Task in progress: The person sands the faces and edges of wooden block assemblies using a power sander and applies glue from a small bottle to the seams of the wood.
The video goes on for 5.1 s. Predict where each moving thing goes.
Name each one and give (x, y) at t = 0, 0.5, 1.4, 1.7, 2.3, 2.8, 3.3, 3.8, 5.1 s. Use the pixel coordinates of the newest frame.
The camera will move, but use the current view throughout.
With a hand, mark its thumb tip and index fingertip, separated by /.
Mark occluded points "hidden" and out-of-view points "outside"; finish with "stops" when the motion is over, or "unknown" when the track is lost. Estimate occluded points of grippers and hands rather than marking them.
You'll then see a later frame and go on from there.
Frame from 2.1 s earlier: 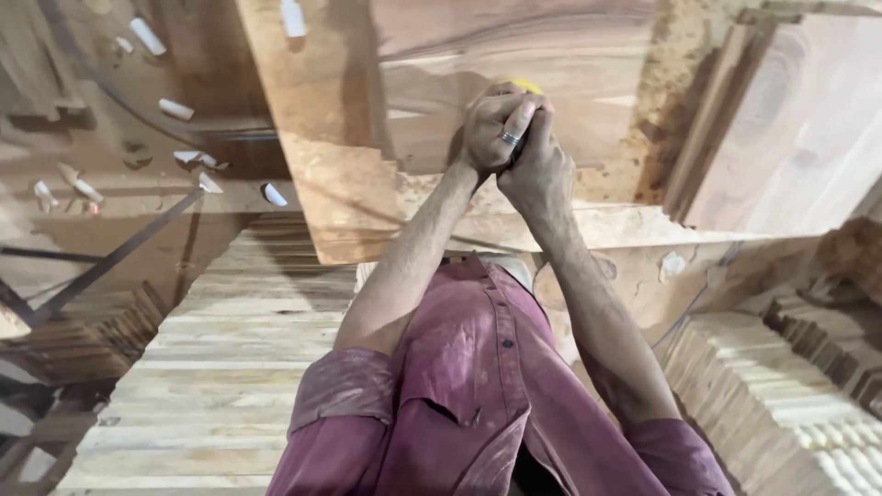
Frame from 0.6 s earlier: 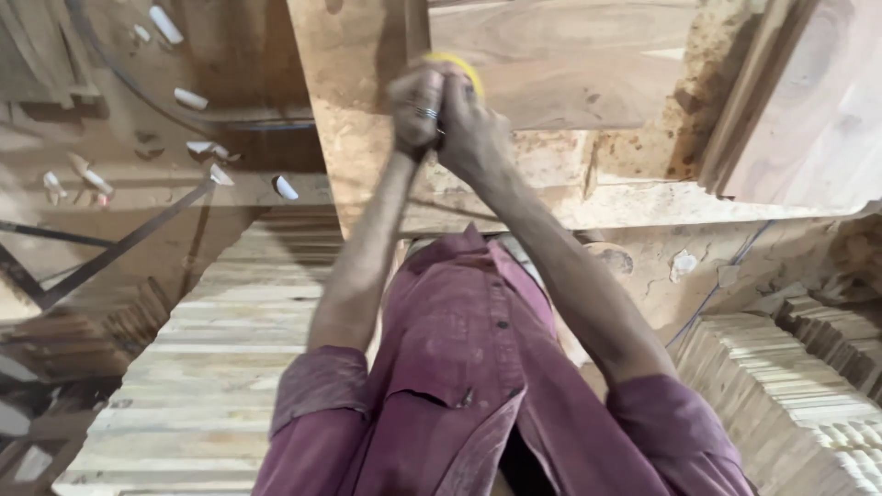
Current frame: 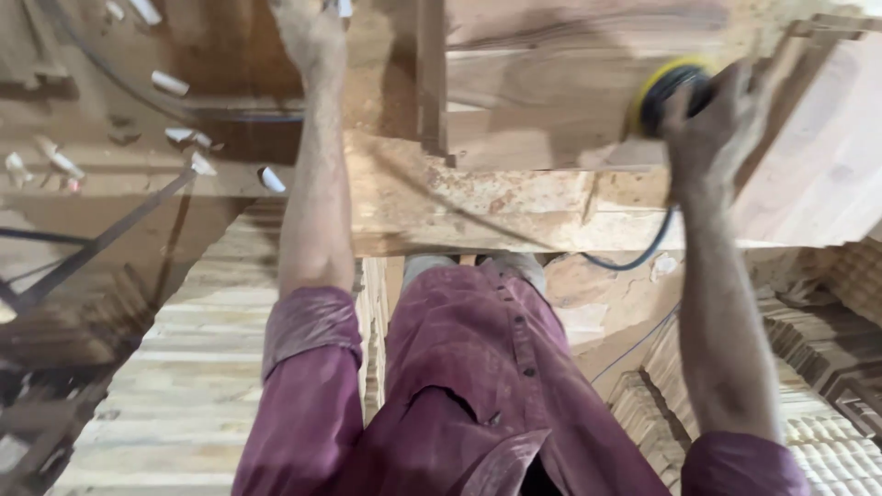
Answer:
yellow and black power sander: (673, 96) (542, 102) (660, 123) (685, 114) (683, 114) (679, 102) (680, 60) outside (622, 65)
small white glue bottle: (343, 8) outside (620, 62) (605, 71) (600, 54) (559, 46) (528, 68) (476, 85) outside
left hand: outside outside (589, 98)/(567, 87) (588, 103)/(564, 99) (588, 86)/(566, 90) (557, 78)/(538, 85) (533, 94)/(518, 92) (503, 103)/(489, 93) (526, 19)/(510, 9)
right hand: (688, 95)/(726, 68) (528, 118)/(563, 84) (636, 141)/(703, 112) (658, 136)/(730, 111) (661, 132)/(728, 108) (694, 126)/(709, 115) (710, 65)/(717, 68) outside (621, 72)/(637, 60)

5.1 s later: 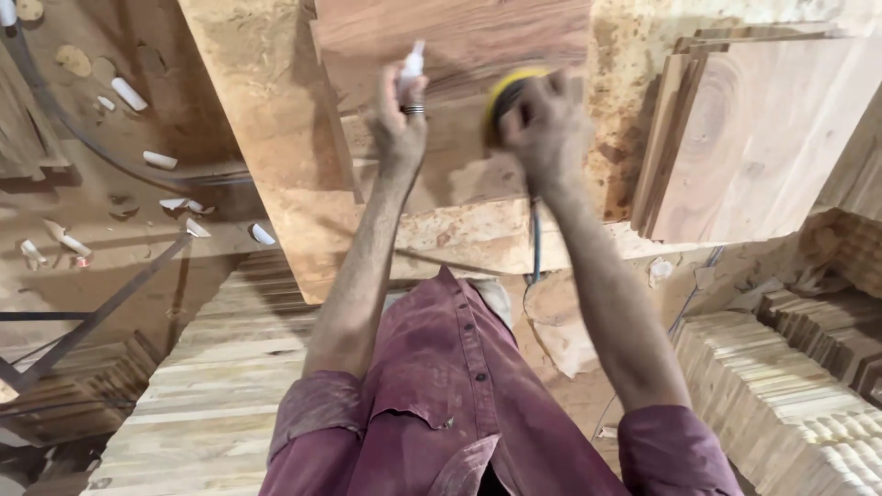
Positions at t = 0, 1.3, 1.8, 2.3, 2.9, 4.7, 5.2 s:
yellow and black power sander: (518, 105) (552, 87) outside (539, 19) (520, 40) outside outside
small white glue bottle: (411, 73) (486, 53) (403, 114) (356, 78) (345, 66) (358, 158) (377, 196)
left hand: (419, 77)/(406, 70) (495, 54)/(485, 53) (412, 109)/(401, 109) (365, 78)/(358, 79) (352, 60)/(351, 72) (362, 157)/(352, 152) (381, 197)/(371, 191)
right hand: (519, 110)/(530, 99) (567, 83)/(578, 86) outside outside (547, 30)/(551, 24) outside unknown

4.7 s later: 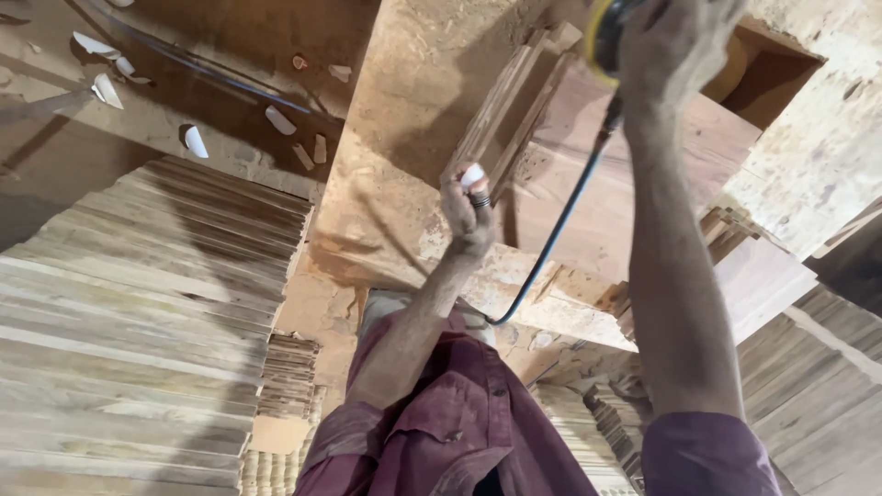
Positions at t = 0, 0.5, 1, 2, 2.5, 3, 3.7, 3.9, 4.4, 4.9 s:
yellow and black power sander: (613, 33) (601, 75) (591, 111) (486, 144) (491, 152) (620, 171) (617, 200) (619, 196) (629, 209) (568, 188)
small white glue bottle: (473, 176) (456, 216) (463, 228) (429, 247) (436, 245) (528, 243) (538, 241) (523, 237) (544, 238) (421, 180)
left hand: (478, 178)/(471, 167) (460, 218)/(450, 205) (474, 224)/(464, 220) (440, 242)/(430, 235) (445, 241)/(437, 233) (534, 244)/(525, 237) (548, 240)/(536, 238) (528, 236)/(516, 236) (552, 238)/(541, 235) (429, 181)/(423, 172)

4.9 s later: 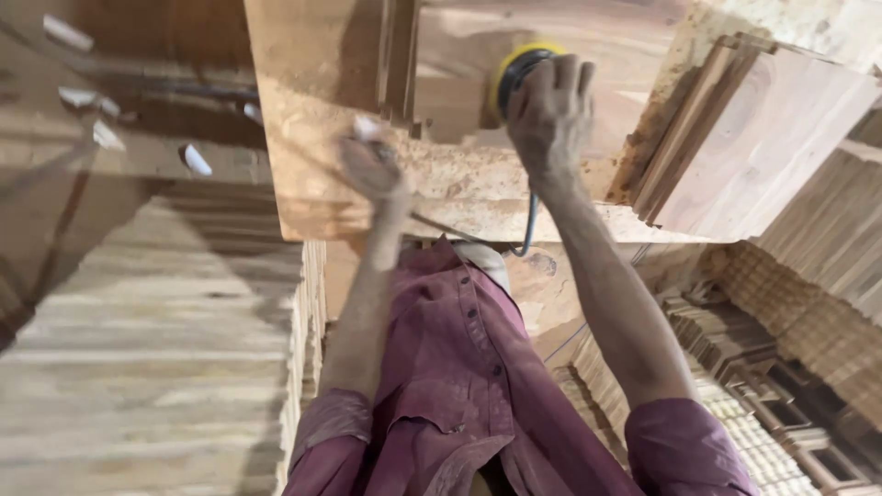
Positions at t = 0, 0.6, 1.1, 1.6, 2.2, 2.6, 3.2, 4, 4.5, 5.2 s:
yellow and black power sander: (525, 79) (547, 102) (618, 119) outside (442, 75) (496, 159) (727, 216) (814, 177) (595, 166) (703, 100)
small white glue bottle: (367, 131) outside outside stops
reddish wooden panel: (544, 55) (544, 55) (544, 55) (544, 55) (544, 55) (563, 23) (700, 172) (644, 229) (743, 216) (643, 179)
left hand: (377, 130)/(371, 123) outside (509, 103)/(484, 44) (526, 115)/(506, 57) outside outside (657, 111)/(664, 66) (483, 129)/(472, 132) (538, 129)/(544, 109) (516, 114)/(499, 106)
right hand: (530, 81)/(537, 81) (557, 92)/(573, 85) (634, 116)/(662, 109) outside (410, 93)/(393, 77) (494, 196)/(496, 177) (725, 238)/(801, 250) (837, 234)/outside (613, 265)/(741, 167) (715, 184)/(855, 64)

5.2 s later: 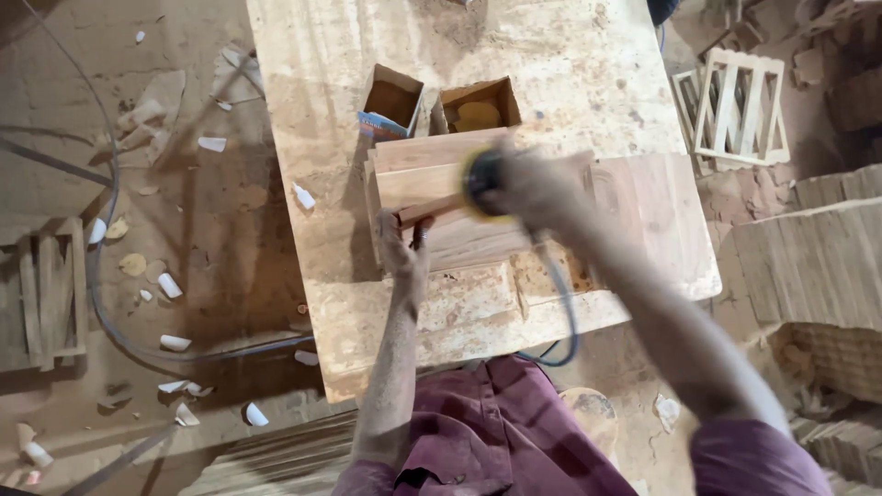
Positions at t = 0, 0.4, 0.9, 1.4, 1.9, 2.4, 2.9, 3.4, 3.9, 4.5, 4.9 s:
yellow and black power sander: (488, 182) (568, 169) (441, 235) (524, 255) (482, 246) (469, 259) stops
reddish wooden panel: (475, 214) (482, 217) (527, 219) (501, 187) (515, 193) (487, 211) (485, 223) (488, 225) (487, 205) (476, 217) (489, 236)
left hand: (424, 222)/(410, 216) (426, 228)/(417, 221) (412, 244)/(412, 228) (413, 190)/(401, 178) (439, 211)/(436, 186) (325, 267)/(321, 267) (350, 250)/(352, 235) (344, 221)/(345, 219) (484, 195)/(479, 202) (412, 216)/(397, 197) (322, 225)/(298, 229)
right hand: (494, 198)/(513, 147) (570, 181)/(596, 137) (452, 262)/(440, 215) (516, 272)/(553, 236) (488, 258)/(513, 230) (480, 210)/(497, 189) (480, 220)/(496, 203) (479, 219)/(494, 197) (507, 215)/(520, 196) (508, 220)/(518, 202) (519, 229)/(537, 215)

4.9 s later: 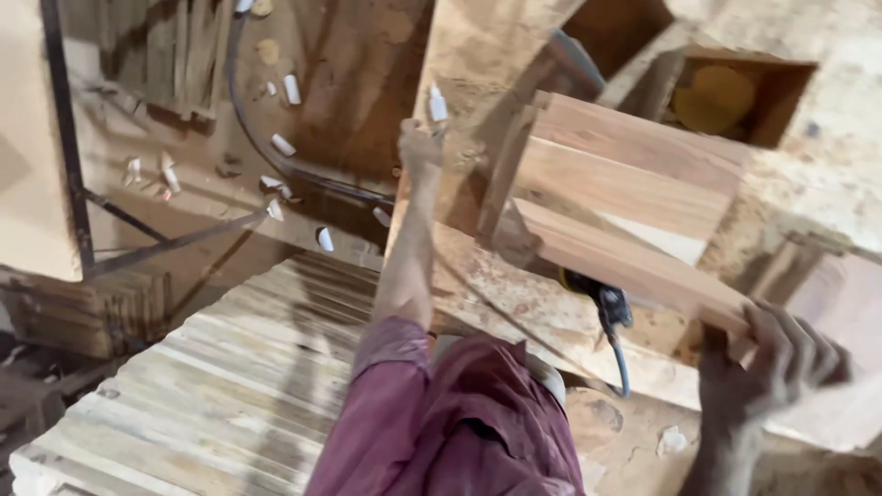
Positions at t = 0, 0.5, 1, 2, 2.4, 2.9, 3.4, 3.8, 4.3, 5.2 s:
yellow and black power sander: (598, 293) (598, 293) (598, 293) (598, 293) (598, 293) (598, 293) (598, 293) (588, 256) (636, 343) (692, 338)
small white glue bottle: (437, 105) (418, 120) (592, 352) (637, 344) (483, 272) (412, 106) (422, 71) stops
reddish wooden panel: (648, 276) (631, 270) (669, 274) (667, 290) (636, 284) (603, 266) (632, 269) (652, 296) (648, 296) (616, 273)
left hand: (445, 124)/(416, 119) (426, 129)/(422, 127) (551, 307)/(537, 293) (626, 320)/(599, 313) (480, 267)/(488, 248) (418, 109)/(414, 99) (536, 318)/(528, 242) (561, 262)/(537, 252) (569, 263)/(539, 250) (581, 259)/(548, 247)
right hand: (703, 316)/(746, 318) (697, 302)/(722, 302) (698, 290)/(739, 294) (697, 304)/(735, 308) (676, 303)/(705, 309) (672, 324)/(661, 328) (709, 319)/(750, 328) (573, 266)/(622, 245) (627, 355)/(688, 343) (699, 345)/(740, 295)

